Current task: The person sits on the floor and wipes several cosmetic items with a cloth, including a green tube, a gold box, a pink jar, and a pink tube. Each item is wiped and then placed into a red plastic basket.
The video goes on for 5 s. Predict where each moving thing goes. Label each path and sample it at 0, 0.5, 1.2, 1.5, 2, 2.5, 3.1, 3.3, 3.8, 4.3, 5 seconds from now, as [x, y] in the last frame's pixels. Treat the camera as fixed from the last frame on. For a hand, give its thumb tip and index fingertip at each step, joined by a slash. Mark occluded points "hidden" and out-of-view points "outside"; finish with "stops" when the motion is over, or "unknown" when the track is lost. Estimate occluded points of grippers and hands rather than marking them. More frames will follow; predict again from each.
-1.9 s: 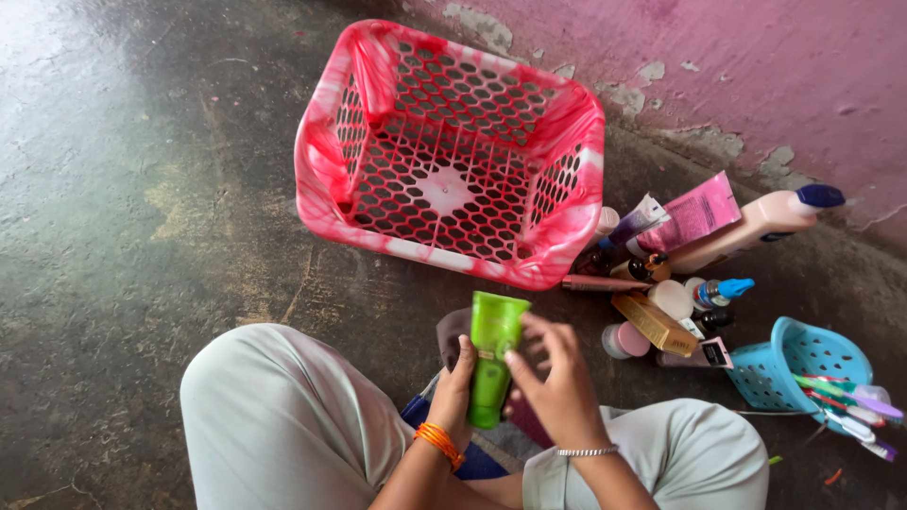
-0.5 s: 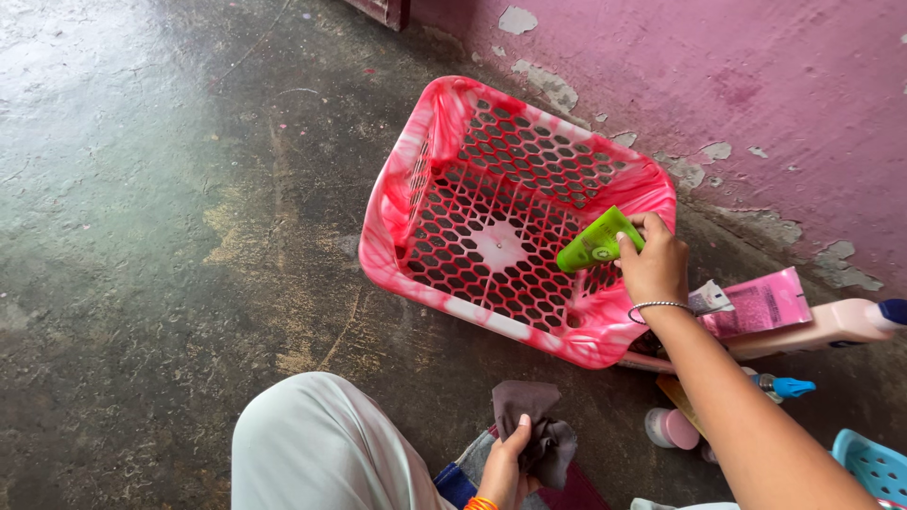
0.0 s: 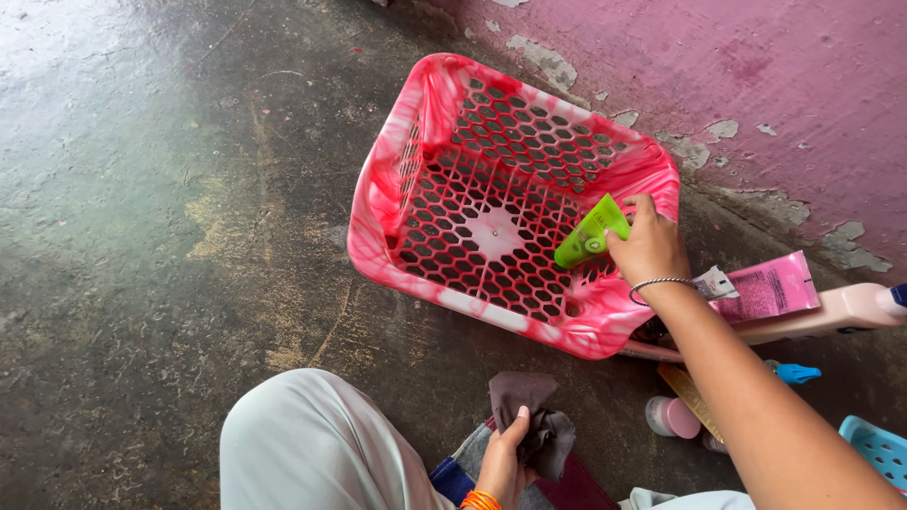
gold box: [689, 397] [689, 397] [689, 397] [689, 397] [698, 395] [586, 432] [553, 446] [546, 450] [531, 434] [541, 438] [553, 450]
dark grey-brown cloth: [533, 418] [533, 420] [522, 428] [520, 427] [520, 428] [522, 397] [610, 421] [590, 421] [480, 360] [593, 401] [617, 440]
left hand: [522, 407]/[542, 411] [518, 402]/[541, 410] [511, 406]/[520, 413] [511, 404]/[508, 415] [508, 403]/[506, 413] [540, 426]/[525, 407] [595, 446]/[582, 406] [579, 432]/[571, 390] [504, 392]/[487, 373] [595, 443]/[594, 403] [620, 471]/[629, 444]
right hand: [608, 231]/[629, 200] [726, 363]/[741, 353] [709, 459]/[752, 457] [730, 441]/[788, 455] [746, 440]/[777, 457] outside/[678, 492] outside/[629, 476] outside/[635, 475] outside/[634, 475] outside/[628, 469] outside/[644, 472]

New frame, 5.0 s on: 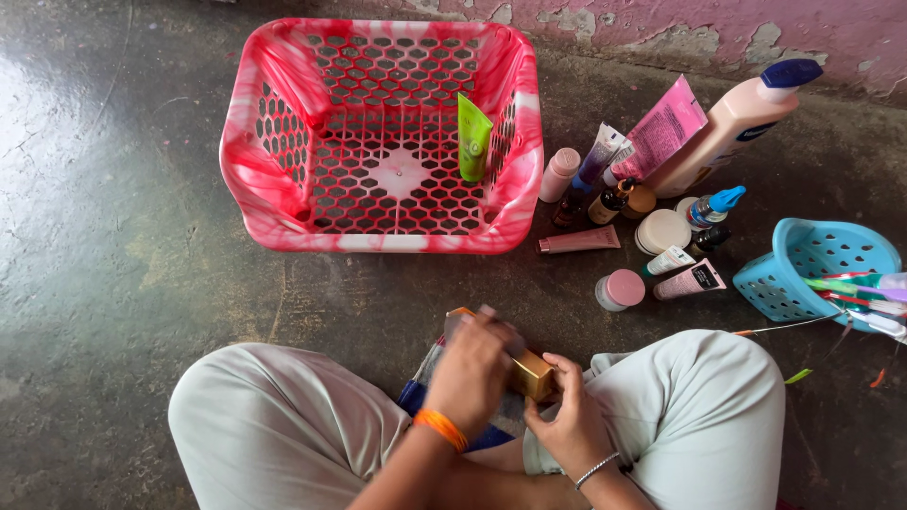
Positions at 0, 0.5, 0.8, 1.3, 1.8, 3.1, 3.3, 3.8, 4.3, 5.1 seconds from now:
gold box: [522, 367] [506, 368] [461, 357] [497, 357] [515, 363] [474, 378] [459, 377] [491, 372] [539, 367] [517, 377]
dark grey-brown cloth: [496, 333] [418, 337] [485, 360] [468, 353] [420, 362] [445, 352] [440, 345] [470, 413] [463, 374] [506, 299]
left hand: [503, 358]/[510, 332] [476, 333]/[471, 335] [553, 378]/[545, 346] [529, 365]/[527, 335] [493, 344]/[489, 345] [426, 332]/[443, 348] [416, 333]/[434, 352] [457, 357]/[480, 368] [469, 364]/[471, 363] [511, 306]/[507, 292]
right hand: [527, 399]/[549, 353] [536, 390]/[547, 362] [548, 379]/[554, 349] [541, 375]/[551, 344] [531, 388]/[540, 356] [457, 400]/[482, 355] [422, 405]/[462, 337] [450, 398]/[464, 361] [496, 387]/[519, 376] [525, 367]/[521, 342]

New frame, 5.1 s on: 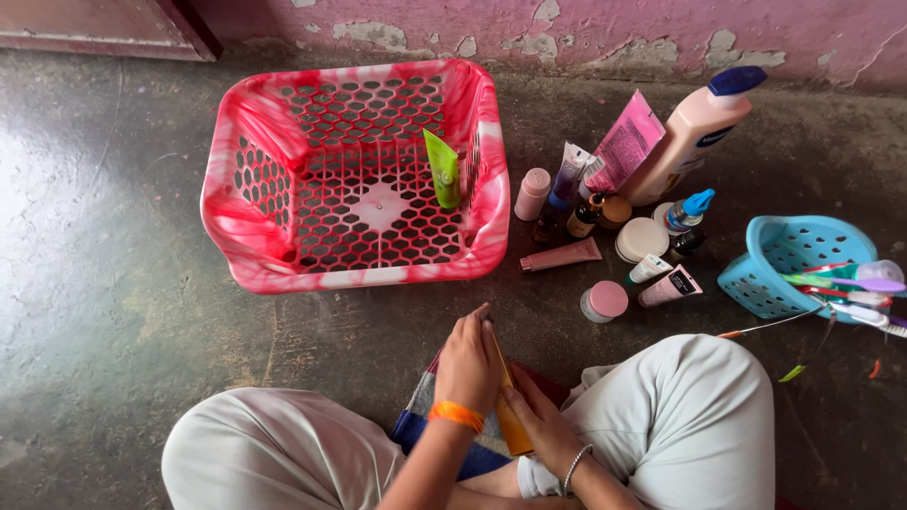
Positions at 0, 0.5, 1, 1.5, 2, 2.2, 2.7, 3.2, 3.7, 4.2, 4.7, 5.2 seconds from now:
gold box: [507, 397] [463, 442] [476, 413] [478, 410] [514, 341] [531, 392] [538, 412] [523, 400] [483, 400] [486, 411] [521, 390] [494, 386]
dark grey-brown cloth: [485, 322] [453, 392] [449, 361] [430, 357] [572, 378] [509, 328] [478, 354] [493, 336] [473, 338] [445, 366] [497, 393] [474, 384]
left hand: [490, 328]/[486, 313] [455, 357]/[474, 379] [445, 340]/[440, 349] [438, 356]/[420, 350] [580, 420]/[568, 369] [513, 351]/[509, 318] [535, 405]/[539, 376] [480, 318]/[483, 332] [445, 381]/[478, 374] [436, 383]/[451, 363] [493, 407]/[501, 382] [462, 396]/[491, 385]
right hand: [511, 386]/[510, 360] [473, 475]/[474, 402] [476, 443]/[492, 403] [487, 401]/[477, 392] [563, 368]/[526, 351] [546, 366]/[516, 361] [577, 357]/[518, 364] [546, 371]/[504, 376] [494, 410]/[493, 377] [503, 411]/[496, 395] [519, 365]/[521, 356] [510, 376]/[524, 344]

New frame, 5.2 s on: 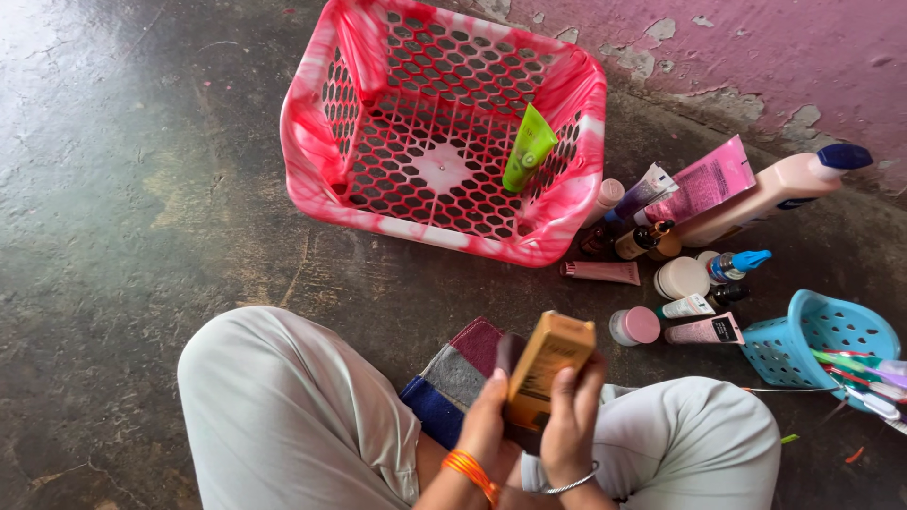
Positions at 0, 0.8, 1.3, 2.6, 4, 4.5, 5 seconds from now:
gold box: [547, 373] [544, 389] [574, 326] [575, 352] [580, 352] [571, 341] [523, 421]
dark grey-brown cloth: [510, 366] [530, 319] [550, 365] [538, 382] [597, 414] [599, 405] [519, 336]
left hand: [498, 374]/[524, 371] [519, 333]/[521, 299] [566, 421]/[546, 365] [533, 385]/[540, 366] [564, 457]/[613, 444] [596, 447]/[604, 408] [517, 333]/[507, 345]
right hand: [573, 368]/[584, 341] [528, 394]/[553, 369] [601, 346]/[579, 327] [629, 323]/[581, 315] [606, 339]/[553, 356] [544, 408]/[544, 368] [532, 371]/[514, 365]

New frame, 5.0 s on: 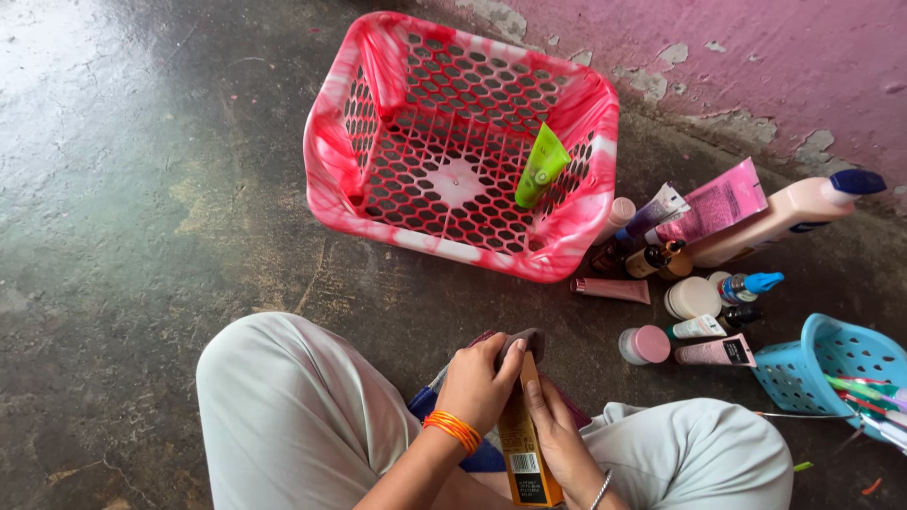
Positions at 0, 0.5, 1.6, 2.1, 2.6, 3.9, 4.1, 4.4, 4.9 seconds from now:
green tube: [541, 166] [541, 166] [541, 166] [541, 166] [541, 166] [519, 166] [518, 170] [495, 193] [447, 202]
gold box: [523, 432] [541, 312] [517, 213] [467, 199] [450, 205] [469, 235] stops
dark grey-brown cloth: [522, 346] [465, 358] [477, 342] [477, 346] [481, 345] [480, 342] stops
left hand: [520, 343]/[509, 354] [453, 330]/[461, 343] [460, 327]/[466, 352] [460, 330]/[465, 353] [465, 329]/[470, 350] stops
right hand: [533, 381]/[515, 376] [559, 305]/[577, 275] [516, 214]/[543, 176] [519, 215]/[539, 176] [482, 245]/[480, 202] [523, 171]/[545, 143] [518, 155]/[536, 131] [496, 163]/[478, 161] [464, 212]/[450, 175]

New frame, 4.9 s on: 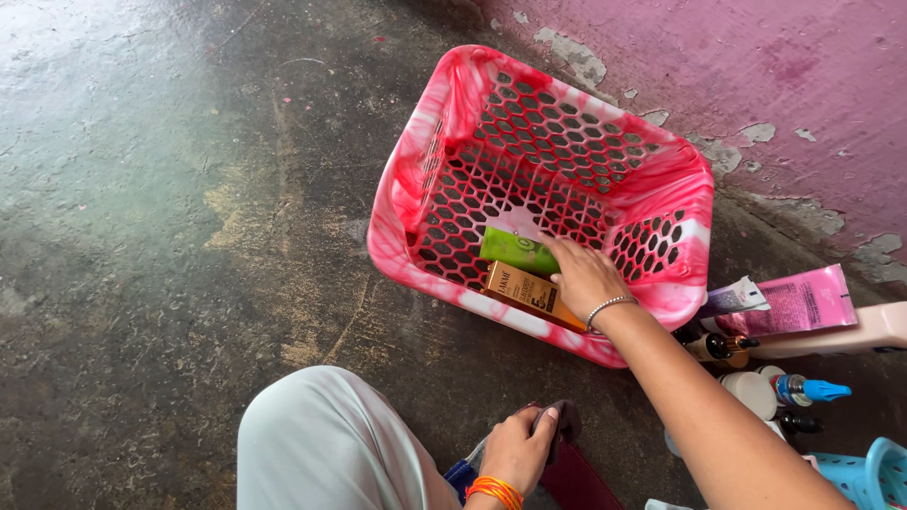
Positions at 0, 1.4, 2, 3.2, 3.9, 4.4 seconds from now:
green tube: [522, 252] [546, 253] stops
dark grey-brown cloth: [563, 424] [554, 429] [625, 425] [624, 471] [631, 460] [628, 459]
small jar with pink lid: hidden [693, 438] [603, 471] hidden hidden hidden
left hand: [551, 409]/[545, 431] [541, 407]/[533, 408] [610, 459]/[598, 419] [620, 501]/[610, 443] [621, 496]/[616, 439] [613, 480]/[608, 442]
right hand: [552, 275]/[543, 232] [687, 457]/[725, 422] [611, 502]/[643, 458] [604, 500]/[615, 485] [612, 494]/[610, 479] [608, 494]/[611, 475]

